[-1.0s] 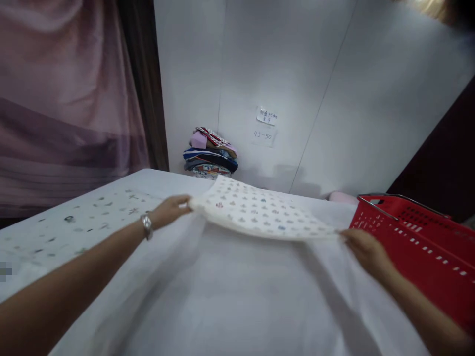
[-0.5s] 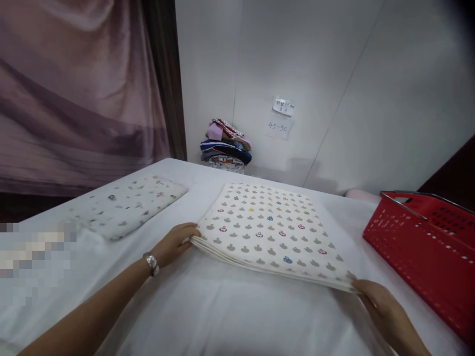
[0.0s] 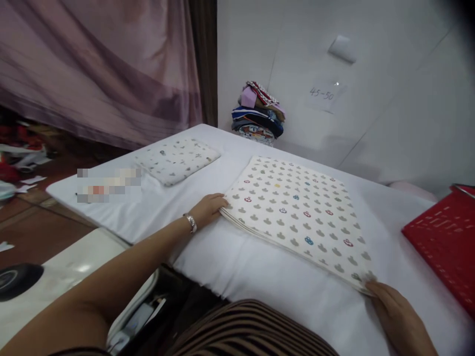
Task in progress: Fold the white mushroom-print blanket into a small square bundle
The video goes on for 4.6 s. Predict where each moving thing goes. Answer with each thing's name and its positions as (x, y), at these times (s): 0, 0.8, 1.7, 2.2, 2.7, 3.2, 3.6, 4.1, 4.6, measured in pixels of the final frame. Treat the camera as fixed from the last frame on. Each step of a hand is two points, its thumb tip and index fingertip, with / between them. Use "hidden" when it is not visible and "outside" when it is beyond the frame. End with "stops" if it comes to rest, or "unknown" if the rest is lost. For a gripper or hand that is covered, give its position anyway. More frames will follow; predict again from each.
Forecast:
left hand: (222, 210)/(228, 208) (266, 235)/(270, 236) (278, 237)/(277, 240) (281, 243)/(280, 243) (282, 238)/(281, 242) (281, 237)/(280, 242) (283, 241)/(283, 240) (282, 239)/(282, 240) (280, 245)/(282, 245)
right hand: (373, 296)/(365, 286) (307, 252)/(297, 243) (299, 247)/(293, 243) (298, 246)/(292, 244) (297, 246)/(291, 242) (295, 249)/(289, 243) (300, 248)/(292, 245) stops

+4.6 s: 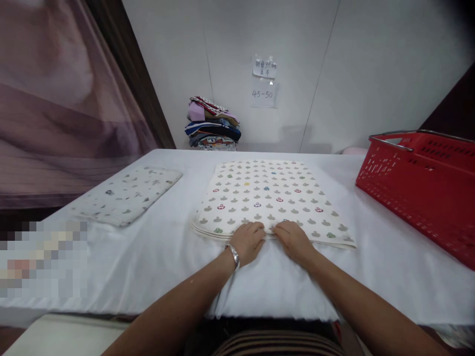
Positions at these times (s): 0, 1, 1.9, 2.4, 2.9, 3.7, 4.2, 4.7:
left hand: (262, 241)/(265, 239) (263, 237)/(264, 235) (267, 230)/(268, 230) (267, 228)/(267, 228) (267, 228)/(267, 228) (267, 234)/(269, 235) stops
right hand: (278, 234)/(272, 234) (279, 235)/(271, 232) (342, 239)/(333, 233) (306, 249)/(300, 250) (295, 239)/(292, 240) (299, 241)/(297, 246) (297, 240)/(294, 243) (294, 243)/(291, 244)

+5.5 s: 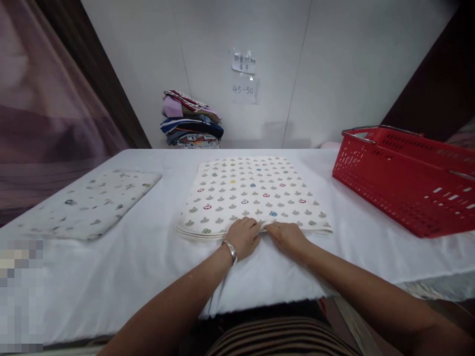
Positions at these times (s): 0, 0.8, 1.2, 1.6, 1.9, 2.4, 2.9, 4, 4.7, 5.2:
right hand: (270, 232)/(267, 235) (333, 232)/(328, 232) (331, 230)/(328, 225) (335, 226)/(327, 224) (331, 228)/(328, 222) (335, 226)/(330, 225) (333, 228)/(329, 228) (340, 235)/(337, 238) (338, 236)/(336, 237) (335, 230)/(328, 227)

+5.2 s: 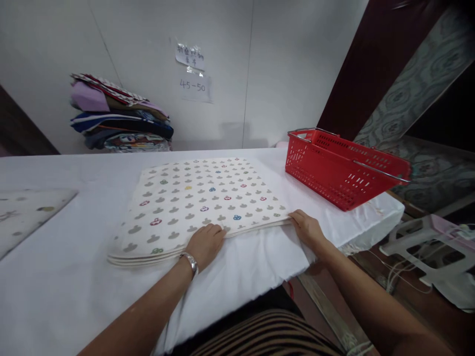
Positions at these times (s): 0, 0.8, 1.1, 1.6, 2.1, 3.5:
left hand: (222, 237)/(225, 236) (221, 238)/(223, 239) (221, 239)/(223, 240) (221, 240)/(224, 241) (227, 243)/(223, 245) (114, 248)/(116, 257)
right hand: (291, 220)/(286, 218) (290, 221)/(284, 218) (292, 220)/(288, 216) (281, 224)/(273, 214) (263, 239)/(256, 222) (202, 273)/(183, 257)

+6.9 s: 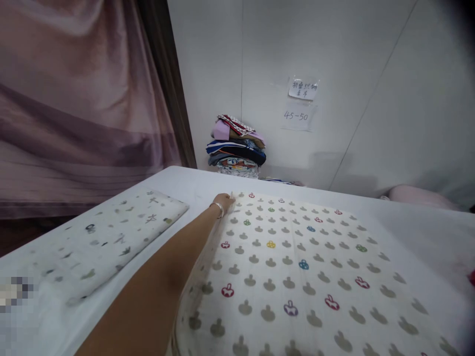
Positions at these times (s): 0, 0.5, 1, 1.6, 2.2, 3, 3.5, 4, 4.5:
white mushroom-print blanket: (298, 261) (301, 267) (303, 275) (307, 307) (312, 327) (300, 298) (290, 267) (303, 282) (304, 290)

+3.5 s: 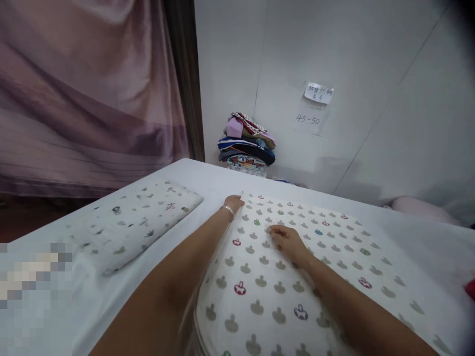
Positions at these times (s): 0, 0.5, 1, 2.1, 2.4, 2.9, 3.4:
white mushroom-print blanket: (301, 261) (311, 276) (312, 282) (307, 268) (306, 264) stops
left hand: (246, 200)/(247, 199) (278, 255)/(288, 251) (303, 254)/(297, 247) unknown
right hand: (273, 233)/(269, 230) (307, 219)/(288, 219) (309, 223)/(292, 223) (308, 259)/(299, 253) (309, 258)/(303, 245) (336, 220)/(341, 214) (346, 234)/(348, 225)

